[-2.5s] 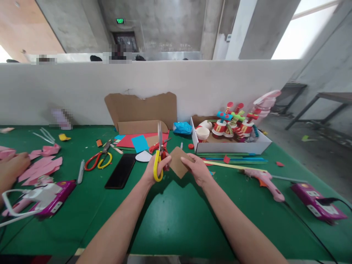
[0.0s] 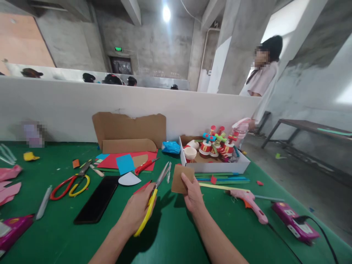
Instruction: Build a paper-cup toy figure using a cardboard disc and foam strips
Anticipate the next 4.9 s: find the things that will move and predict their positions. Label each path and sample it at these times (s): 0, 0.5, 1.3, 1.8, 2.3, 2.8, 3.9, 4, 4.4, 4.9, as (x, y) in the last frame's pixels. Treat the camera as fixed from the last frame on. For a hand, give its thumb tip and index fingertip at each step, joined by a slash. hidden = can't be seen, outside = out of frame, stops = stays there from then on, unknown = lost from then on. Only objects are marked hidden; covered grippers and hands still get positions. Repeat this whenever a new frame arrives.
left hand: (154, 196)/(158, 188) (155, 201)/(159, 189) (156, 201)/(162, 187) (153, 203)/(160, 187) (153, 203)/(159, 189) (154, 203)/(159, 190) (154, 203)/(159, 194) stops

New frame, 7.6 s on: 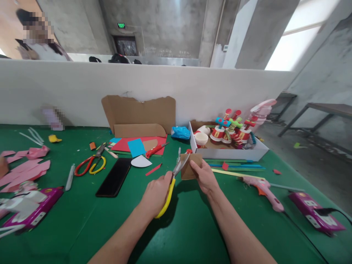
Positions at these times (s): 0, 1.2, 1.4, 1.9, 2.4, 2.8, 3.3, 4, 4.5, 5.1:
small brown cardboard piece: (191, 166) (193, 167) (193, 167) (195, 168) (194, 168) (195, 168) (195, 163) (199, 159) (196, 159) (195, 159)
right hand: (190, 161)/(190, 158) (191, 162)/(190, 158) (191, 162)/(190, 158) (193, 163)/(191, 159) (193, 162)/(191, 159) (194, 163)/(192, 159) (207, 155)/(197, 154) (189, 160)/(192, 157) (187, 162)/(188, 160) (187, 162)/(189, 157)

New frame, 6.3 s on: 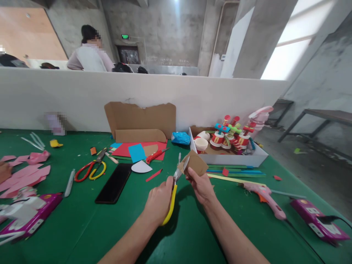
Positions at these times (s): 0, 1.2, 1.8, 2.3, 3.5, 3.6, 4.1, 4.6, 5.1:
yellow-handled scissors: (175, 185) (175, 184) (175, 185) (175, 186) (173, 181) (171, 180) (168, 170) (174, 178) (179, 175)
small brown cardboard piece: (196, 165) (196, 165) (195, 165) (195, 165) (193, 162) (192, 161) (188, 148) (194, 155) (197, 153)
left hand: (168, 190)/(172, 185) (168, 191)/(172, 183) (169, 189)/(172, 185) (169, 190)/(172, 185) (168, 188)/(170, 183) (167, 186)/(168, 181) (167, 179)/(167, 171) (171, 185)/(173, 177) (179, 181)/(180, 175)
right hand: (188, 168)/(190, 163) (188, 169)/(189, 164) (187, 170)/(188, 166) (187, 170)/(189, 166) (193, 163)/(194, 161) (193, 162)/(194, 162) (175, 177)/(178, 178) (185, 171)/(185, 172) (192, 167)/(191, 164)

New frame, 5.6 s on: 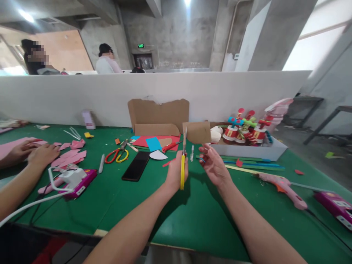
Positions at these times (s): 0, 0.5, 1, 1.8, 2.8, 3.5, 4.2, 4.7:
yellow-handled scissors: (183, 155) (194, 165) (194, 166) (194, 164) (194, 164) stops
small brown cardboard piece: (198, 133) (216, 147) (215, 147) (213, 150) (214, 150) (214, 150) (217, 151) (217, 151)
left hand: (187, 160)/(187, 156) (189, 170)/(191, 166) (190, 169)/(191, 165) (193, 166)/(192, 163) (194, 166)/(191, 164) stops

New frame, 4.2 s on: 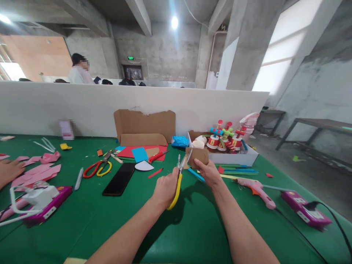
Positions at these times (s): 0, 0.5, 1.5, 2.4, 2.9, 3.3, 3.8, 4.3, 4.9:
right hand: (194, 160)/(193, 156) (193, 160)/(193, 157) (191, 163)/(190, 159) (192, 163)/(191, 160) (194, 164)/(192, 161) (195, 164)/(193, 161) (196, 165)/(194, 162) (197, 166)/(195, 162) (193, 164)/(194, 161)

